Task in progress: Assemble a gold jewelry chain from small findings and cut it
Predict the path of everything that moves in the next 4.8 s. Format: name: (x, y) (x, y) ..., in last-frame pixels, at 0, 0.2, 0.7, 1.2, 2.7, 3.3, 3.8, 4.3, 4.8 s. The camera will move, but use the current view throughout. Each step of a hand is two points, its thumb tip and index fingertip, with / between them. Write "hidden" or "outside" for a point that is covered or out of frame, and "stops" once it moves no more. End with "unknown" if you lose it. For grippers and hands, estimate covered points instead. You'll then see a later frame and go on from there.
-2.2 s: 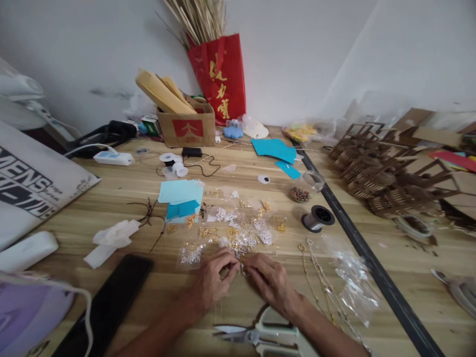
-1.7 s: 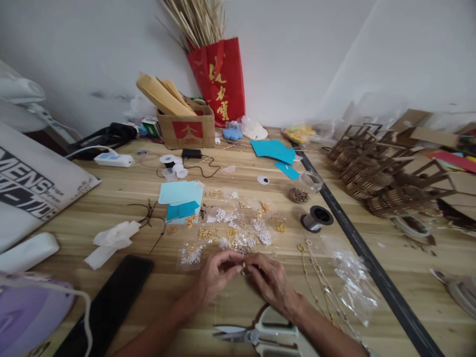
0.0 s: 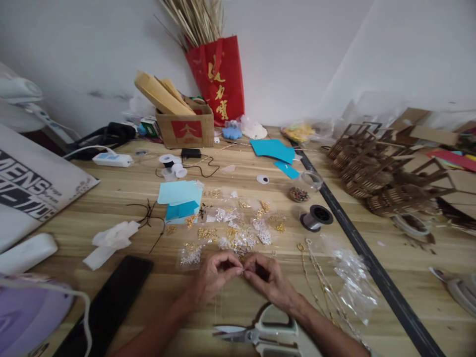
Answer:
left hand: (243, 270)/(241, 273) (245, 271)/(242, 275) (243, 270)/(241, 274) (242, 271)/(239, 275) (243, 280)/(241, 282) (243, 267)/(240, 274) (242, 268)/(238, 273) (241, 273)/(239, 282) (242, 273)/(240, 283)
right hand: (244, 272)/(246, 276) (244, 272)/(247, 276) (244, 275)/(246, 280) (247, 272)/(238, 268) (249, 276)/(245, 283) (248, 273)/(243, 274) (252, 269)/(250, 273) (248, 279)/(241, 277) (248, 280)/(237, 273)

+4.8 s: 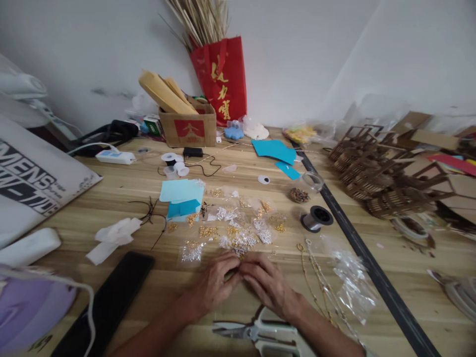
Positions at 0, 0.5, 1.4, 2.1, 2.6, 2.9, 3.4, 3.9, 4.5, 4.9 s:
left hand: (243, 271)/(241, 281) (244, 269)/(238, 276) (241, 266)/(236, 273) (244, 273)/(238, 279) (245, 276)/(240, 280) (246, 286)/(242, 281) (242, 283)/(239, 281) (237, 280)/(237, 283) (238, 279)/(240, 280) (238, 276)/(240, 279)
right hand: (249, 278)/(238, 271) (252, 273)/(239, 266) (252, 272)/(240, 262) (249, 273)/(239, 267) (249, 274)/(239, 274) (250, 274)/(240, 276) (248, 275)/(241, 279) (247, 275)/(242, 282) (245, 270)/(247, 278) (245, 268)/(247, 275)

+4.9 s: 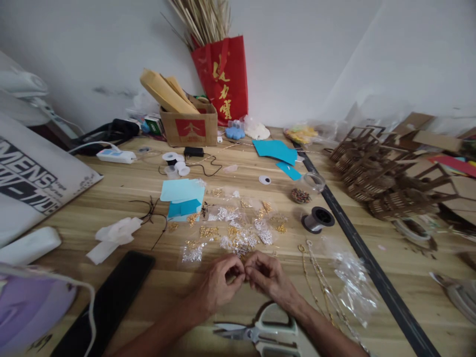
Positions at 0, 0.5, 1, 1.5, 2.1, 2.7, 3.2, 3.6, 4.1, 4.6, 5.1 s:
left hand: (239, 276)/(240, 280) (243, 268)/(241, 273) (241, 262)/(237, 268) (241, 260)/(236, 268) (243, 266)/(237, 267) (244, 269)/(237, 265) (242, 276)/(241, 274) stops

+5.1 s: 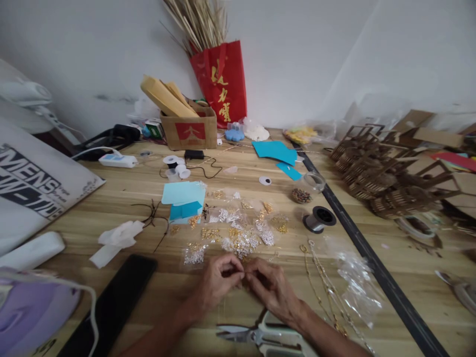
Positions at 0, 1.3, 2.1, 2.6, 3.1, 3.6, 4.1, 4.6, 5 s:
right hand: (248, 276)/(247, 285) (248, 288)/(234, 283) (249, 275)/(245, 274) (250, 274)/(242, 277) (250, 275)/(243, 282) (250, 274)/(242, 279) (249, 272)/(244, 278) (249, 272)/(246, 279) (247, 276)/(249, 284)

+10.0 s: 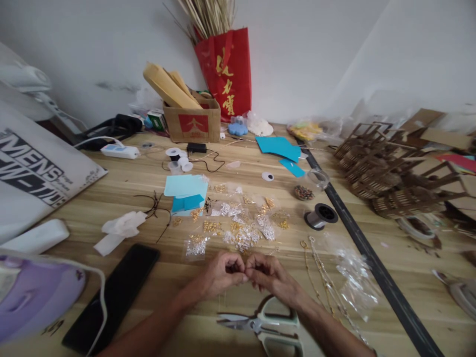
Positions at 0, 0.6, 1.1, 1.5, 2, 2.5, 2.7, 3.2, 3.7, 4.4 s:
left hand: (250, 280)/(242, 279) (245, 276)/(240, 279) (247, 272)/(242, 278) (249, 269)/(243, 278) (250, 267)/(242, 275) (251, 269)/(241, 276) (252, 269)/(242, 277) (252, 269)/(244, 276) (249, 266)/(244, 274) (247, 264)/(242, 271)
right hand: (246, 270)/(249, 278) (245, 271)/(250, 280) (248, 270)/(252, 281) (246, 269)/(251, 278) (246, 266)/(247, 268) (249, 267)/(246, 274) (250, 267)/(247, 273) (250, 268)/(247, 275) (250, 272)/(241, 271) (248, 276)/(238, 270)

